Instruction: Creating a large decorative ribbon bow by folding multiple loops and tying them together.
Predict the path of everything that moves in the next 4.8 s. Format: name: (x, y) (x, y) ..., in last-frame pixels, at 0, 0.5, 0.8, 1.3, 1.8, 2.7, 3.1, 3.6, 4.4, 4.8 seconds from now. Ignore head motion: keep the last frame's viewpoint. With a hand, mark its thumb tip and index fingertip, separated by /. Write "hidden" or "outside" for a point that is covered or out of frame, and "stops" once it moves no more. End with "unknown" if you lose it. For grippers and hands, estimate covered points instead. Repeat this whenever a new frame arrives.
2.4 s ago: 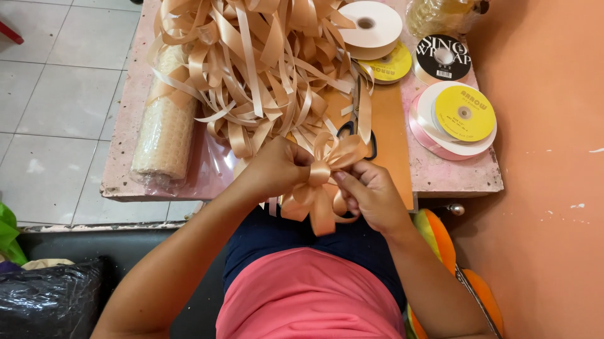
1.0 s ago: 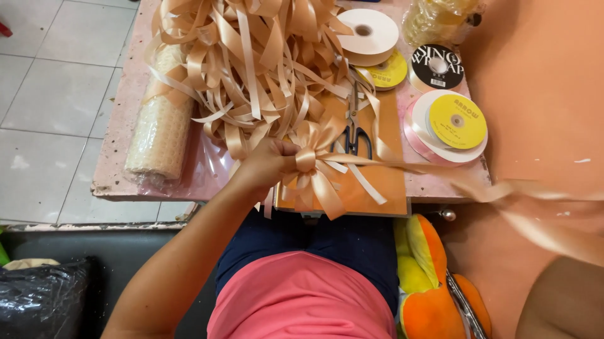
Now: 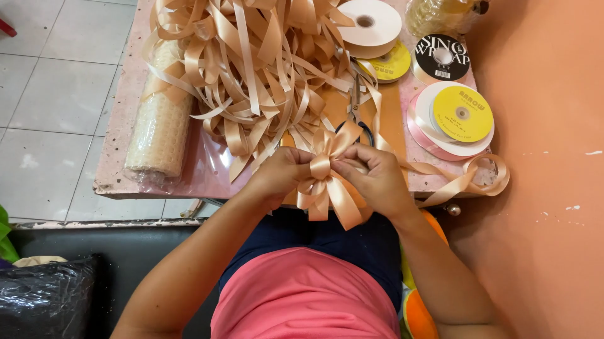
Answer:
peach satin ribbon bow: (321, 168) (316, 168) (311, 155) (330, 148) (323, 153) (331, 148) (331, 155) (326, 160) (329, 177) (312, 174)
left hand: (329, 168)/(330, 173) (310, 170)/(314, 174) (316, 158)/(313, 160) (343, 151)/(340, 153) (321, 151)/(322, 154) (329, 146)/(323, 151) (324, 152)/(327, 151) (328, 163)/(329, 159) (327, 182)/(327, 183) (316, 176)/(314, 176)
right hand: (333, 161)/(333, 159) (343, 164)/(353, 157) (390, 127)/(404, 124) (387, 133)/(389, 135) (332, 155)/(327, 165) (336, 153)/(333, 145) (335, 153)/(336, 150) (329, 163)/(339, 148) (372, 143)/(370, 142) (326, 214)/(317, 193)

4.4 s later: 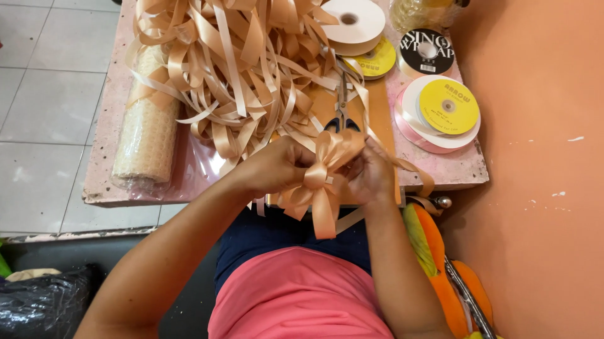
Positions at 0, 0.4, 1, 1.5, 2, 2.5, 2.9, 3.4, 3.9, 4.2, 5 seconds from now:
peach satin ribbon bow: (317, 176) (299, 174) (267, 118) (298, 160) (333, 173) (332, 168) (331, 169) (326, 171) (326, 172) (321, 173) (304, 165)
left hand: (314, 181)/(315, 182) (302, 175)/(300, 176) (245, 132)/(254, 132) (303, 166)/(305, 163) (338, 171)/(335, 174) (334, 160)/(334, 159) (336, 165)/(334, 169) (333, 169)/(330, 174) (336, 172)/(331, 174) (332, 176)/(331, 176) (307, 168)/(310, 166)
right hand: (359, 139)/(357, 138) (315, 212)/(305, 192) (311, 218)/(306, 217) (353, 175)/(343, 167) (341, 167)/(333, 150) (343, 168)/(346, 154) (340, 169)/(345, 154) (340, 161)/(345, 160) (332, 180)/(340, 162) (334, 172)/(346, 152) (361, 141)/(350, 141)

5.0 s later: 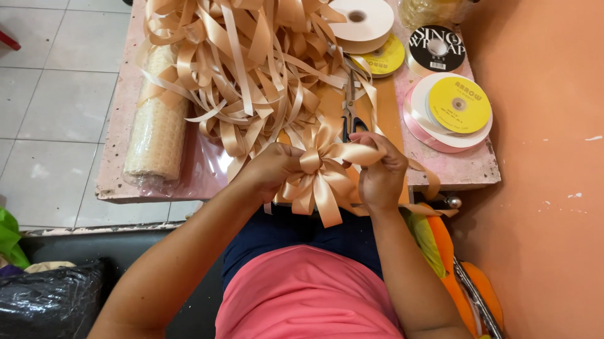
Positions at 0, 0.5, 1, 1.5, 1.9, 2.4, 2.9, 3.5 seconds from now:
peach satin ribbon bow: (311, 162) (295, 156) (278, 131) (287, 144) (293, 148) (294, 149) (288, 143) (298, 160)
left hand: (314, 164)/(318, 163) (302, 161)/(305, 160) (287, 135)/(291, 132) (296, 148)/(298, 145) (299, 155)/(302, 153) (301, 156)/(306, 153) (287, 143)/(289, 145) (300, 164)/(299, 164)
right hand: (369, 138)/(358, 138) (339, 151)/(328, 140) (288, 221)/(297, 212) (319, 179)/(302, 178) (299, 180)/(302, 181) (300, 190)/(299, 192) (306, 199)/(311, 188) (313, 161)/(317, 152)

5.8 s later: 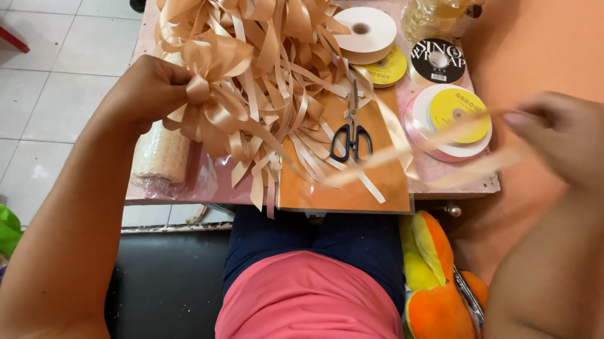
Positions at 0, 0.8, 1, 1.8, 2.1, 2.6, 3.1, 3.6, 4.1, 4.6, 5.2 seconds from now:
peach satin ribbon bow: (201, 90) (173, 19) (175, 36) (349, 104) (346, 114) (338, 125) (299, 160) (257, 201) (261, 203) (261, 202) (257, 217)
dark-handled scissors: (352, 124) (352, 124) (352, 124) (352, 124) (352, 124) (352, 124) (352, 124) (364, 136) (368, 216) (337, 222) (326, 215)
right hand: (505, 113)/(512, 117) (355, 179)/(350, 171) (415, 137)/(402, 126) (410, 109)/(407, 98) (375, 105)/(371, 101) (347, 119)/(339, 112) (342, 142)/(354, 137) (363, 153)/(373, 140) (373, 247)/(361, 236) (352, 234)/(332, 254) (342, 224)/(315, 244)

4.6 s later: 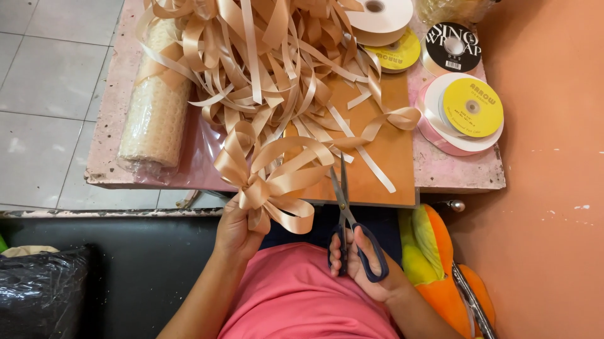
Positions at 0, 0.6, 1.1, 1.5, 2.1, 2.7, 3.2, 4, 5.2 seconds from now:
peach satin ribbon bow: (260, 190) (256, 206) (270, 215) (285, 235) (280, 242) (288, 282) (285, 284) (280, 254) (239, 177)
dark-handled scissors: (346, 216) (334, 210) (359, 205) (370, 201) (372, 203) (378, 201) (379, 203) (381, 199) (375, 191)
left hand: (253, 192)/(258, 184) (248, 201)/(256, 196) (261, 224)/(265, 222) (268, 230)/(270, 227) (263, 236)/(266, 235) (279, 271)/(277, 263) (274, 275)/(275, 266) (266, 250)/(271, 250) (239, 176)/(239, 174)
right hand: (358, 228)/(334, 247) (348, 217)/(318, 237) (375, 223)/(338, 235) (389, 215)/(350, 232) (386, 218)/(362, 241) (389, 219)/(364, 241) (384, 225)/(366, 246) (389, 219)/(367, 241) (417, 209)/(355, 227)

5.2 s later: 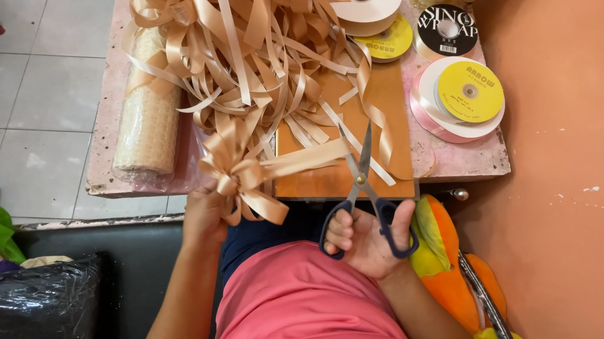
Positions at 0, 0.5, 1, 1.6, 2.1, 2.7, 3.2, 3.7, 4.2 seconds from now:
peach satin ribbon bow: (234, 181) (229, 182) (266, 227) (266, 239) (274, 236) (391, 218) (397, 185) (378, 221) (322, 235)
dark-handled scissors: (362, 188) (354, 207) (364, 193) (373, 189) (348, 135) stops
yellow-label spool of thin ribbon: (469, 91) (469, 91) (469, 91) (469, 91) (469, 91) (430, 89) (395, 95) (381, 107) (462, 74)
left hand: (234, 180)/(233, 177) (229, 181)/(230, 189) (263, 229)/(267, 233) (266, 238)/(272, 243) (261, 239)/(266, 238) (365, 212)/(372, 208) (379, 184)/(382, 181) (353, 220)/(354, 224) (305, 237)/(289, 242)
right hand: (410, 203)/(348, 226) (403, 233)/(360, 247) (407, 218)/(363, 234) (409, 215)/(371, 228) (392, 150)/(390, 132) (418, 126)/(422, 125) (430, 96)/(441, 75) (383, 106)/(399, 80) (456, 94)/(468, 79)

